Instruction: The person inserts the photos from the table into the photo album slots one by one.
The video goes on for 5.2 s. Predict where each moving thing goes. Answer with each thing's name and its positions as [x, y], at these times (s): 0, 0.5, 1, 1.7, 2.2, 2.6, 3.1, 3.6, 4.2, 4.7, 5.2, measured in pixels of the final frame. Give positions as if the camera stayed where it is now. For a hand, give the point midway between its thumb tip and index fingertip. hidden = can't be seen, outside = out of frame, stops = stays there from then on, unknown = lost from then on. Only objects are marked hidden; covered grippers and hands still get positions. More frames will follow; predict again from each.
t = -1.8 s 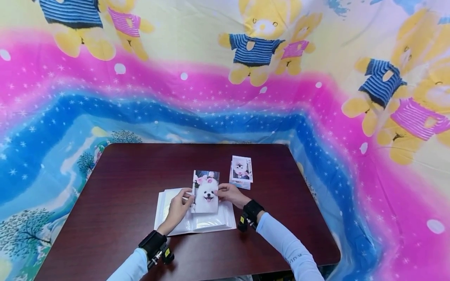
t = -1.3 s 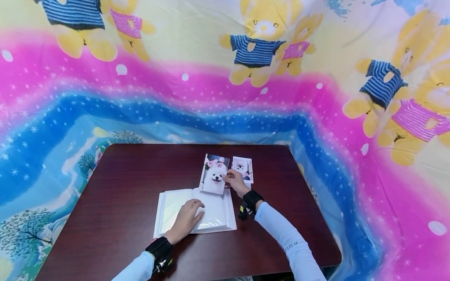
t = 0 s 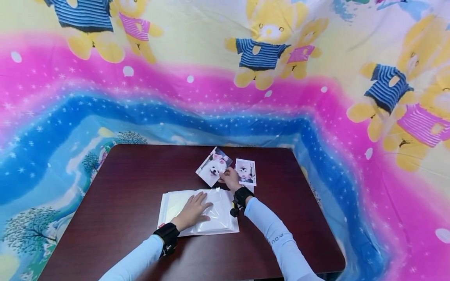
borderless white puppy photo: [214, 166] [212, 172] [213, 174] [210, 179] [209, 178] [209, 186] [209, 187] [210, 191] [211, 203] [212, 205] [201, 202]
left hand: [210, 212] [210, 211] [210, 212] [210, 212] [213, 217] [214, 227] [213, 228] [213, 227] [214, 227] [214, 224] [197, 192]
right hand: [221, 174] [222, 177] [222, 178] [220, 177] [216, 170] [216, 176] [215, 173] [216, 176] [215, 184] [217, 182] [207, 180]

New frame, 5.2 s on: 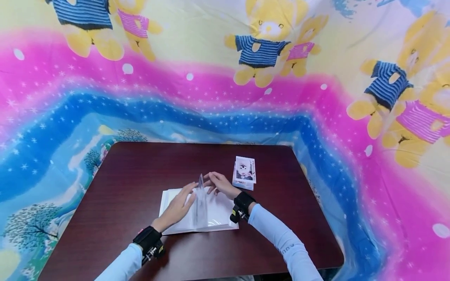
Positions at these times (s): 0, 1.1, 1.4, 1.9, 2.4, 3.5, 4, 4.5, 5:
white-bordered puppy photo: [245, 169] [245, 169] [245, 169] [245, 169] [244, 169] [237, 163] [221, 187] [215, 203] [210, 186]
left hand: [196, 190] [175, 205] [177, 204] [186, 207] [205, 217] [206, 209] [198, 190] [203, 201] [197, 189]
right hand: [207, 177] [221, 189] [222, 190] [251, 177] [255, 180] [250, 164] [228, 173] [219, 186] [217, 187]

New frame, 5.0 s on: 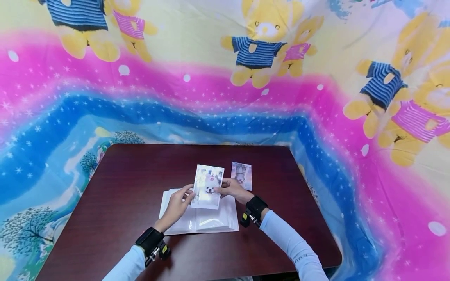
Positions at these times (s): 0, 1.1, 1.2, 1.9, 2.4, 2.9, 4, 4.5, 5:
white-bordered puppy photo: [208, 187] [215, 165] [214, 166] [212, 174] [211, 179] [210, 179] [212, 204] [207, 200] hidden
left hand: [195, 190] [208, 206] [208, 206] [208, 205] [209, 206] [212, 224] [212, 225] [212, 208] [178, 204]
right hand: [215, 188] [220, 169] [220, 171] [220, 173] [218, 175] [214, 167] [214, 185] [211, 179] [195, 192]

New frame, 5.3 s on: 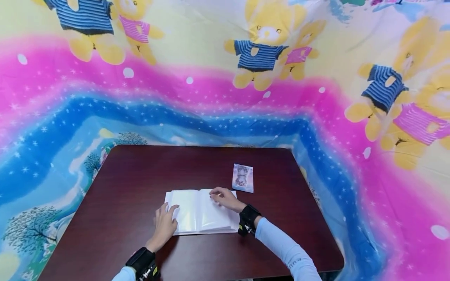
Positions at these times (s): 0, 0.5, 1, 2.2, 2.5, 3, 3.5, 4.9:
pastel kitten photo: [243, 178] [242, 177] [243, 177] [243, 175] [239, 176] [224, 206] [219, 210] [214, 170]
left hand: [176, 213] [210, 215] [216, 223] [215, 224] [213, 219] [203, 203] [205, 209] [215, 208]
right hand: [211, 196] [242, 189] [253, 187] [255, 174] [251, 171] [228, 190] [222, 192] [222, 173]

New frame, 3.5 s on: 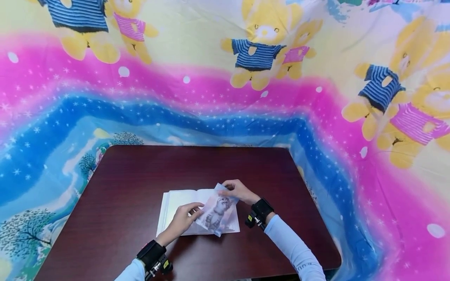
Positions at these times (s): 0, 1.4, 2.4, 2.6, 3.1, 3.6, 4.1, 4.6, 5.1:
pastel kitten photo: [217, 210] [212, 170] [210, 173] [213, 174] [210, 179] [209, 178] [209, 186] [210, 197] [210, 205]
left hand: [203, 210] [213, 208] [214, 209] [214, 208] [214, 209] [214, 220] [211, 227] stops
right hand: [220, 192] [220, 173] [221, 179] [222, 178] [218, 176] [218, 166] [213, 173] [212, 181] [212, 189]

